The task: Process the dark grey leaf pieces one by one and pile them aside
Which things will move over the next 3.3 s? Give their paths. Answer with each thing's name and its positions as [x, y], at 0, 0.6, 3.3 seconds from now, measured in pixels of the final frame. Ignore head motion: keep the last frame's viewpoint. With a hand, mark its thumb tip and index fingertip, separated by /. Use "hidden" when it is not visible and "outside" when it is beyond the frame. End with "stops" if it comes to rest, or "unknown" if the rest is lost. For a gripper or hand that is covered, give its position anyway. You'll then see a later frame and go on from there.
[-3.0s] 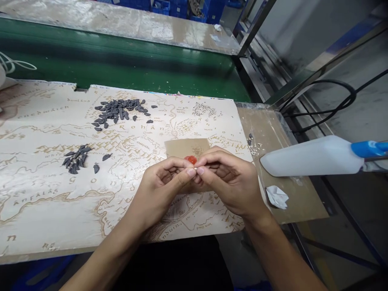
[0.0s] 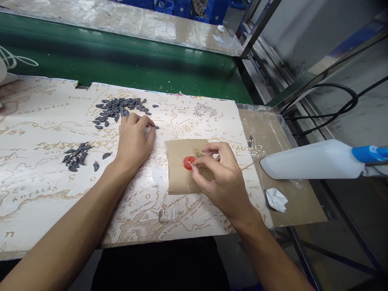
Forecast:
right hand: [199, 164]/[194, 168] [297, 102]/[290, 108] [296, 242]/[287, 237]

